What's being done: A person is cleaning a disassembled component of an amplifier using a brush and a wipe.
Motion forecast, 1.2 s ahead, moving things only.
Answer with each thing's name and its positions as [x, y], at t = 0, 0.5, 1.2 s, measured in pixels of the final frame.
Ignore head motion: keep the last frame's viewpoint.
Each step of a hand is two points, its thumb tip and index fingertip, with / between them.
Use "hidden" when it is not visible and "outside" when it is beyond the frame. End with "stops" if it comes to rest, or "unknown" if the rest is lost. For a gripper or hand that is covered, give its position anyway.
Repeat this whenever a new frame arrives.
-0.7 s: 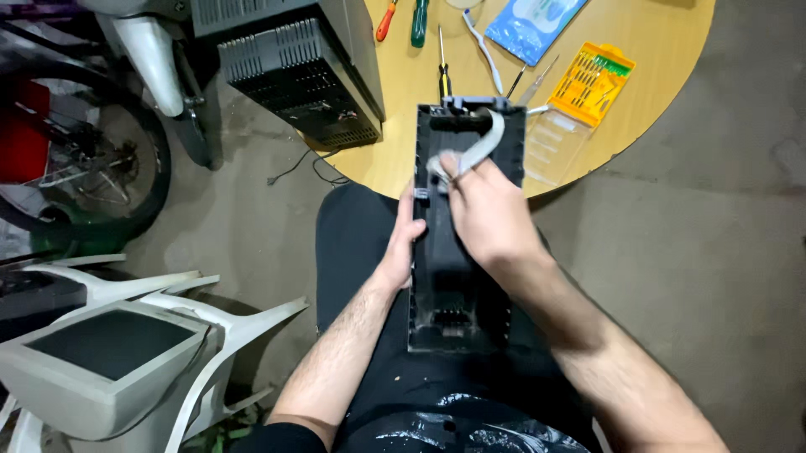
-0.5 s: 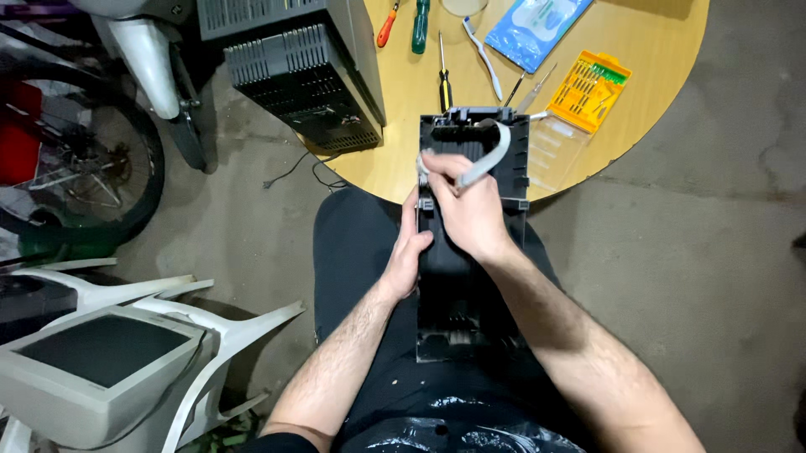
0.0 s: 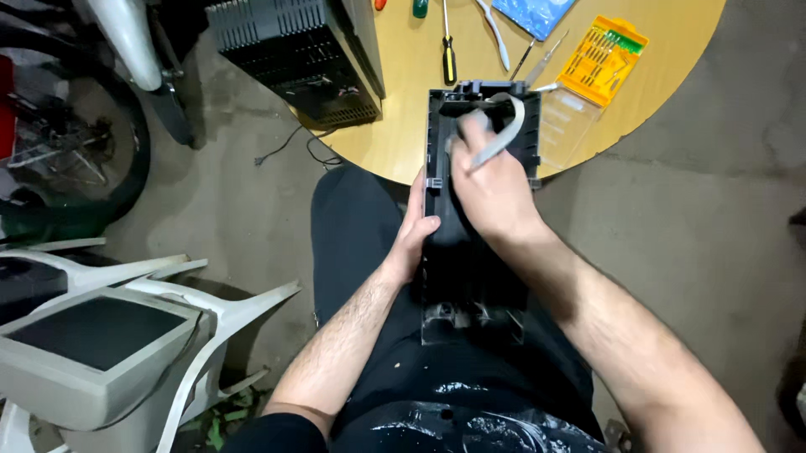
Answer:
black plastic amplifier panel with ribbon cable: [477, 216] [482, 219] [448, 201]
small white wipe: [474, 123] [472, 149] [453, 264]
left hand: [439, 218]/[426, 161] [437, 219]/[427, 168] [404, 219]/[417, 210]
right hand: [461, 148]/[461, 144] [462, 171]/[466, 183] [458, 295]/[459, 303]

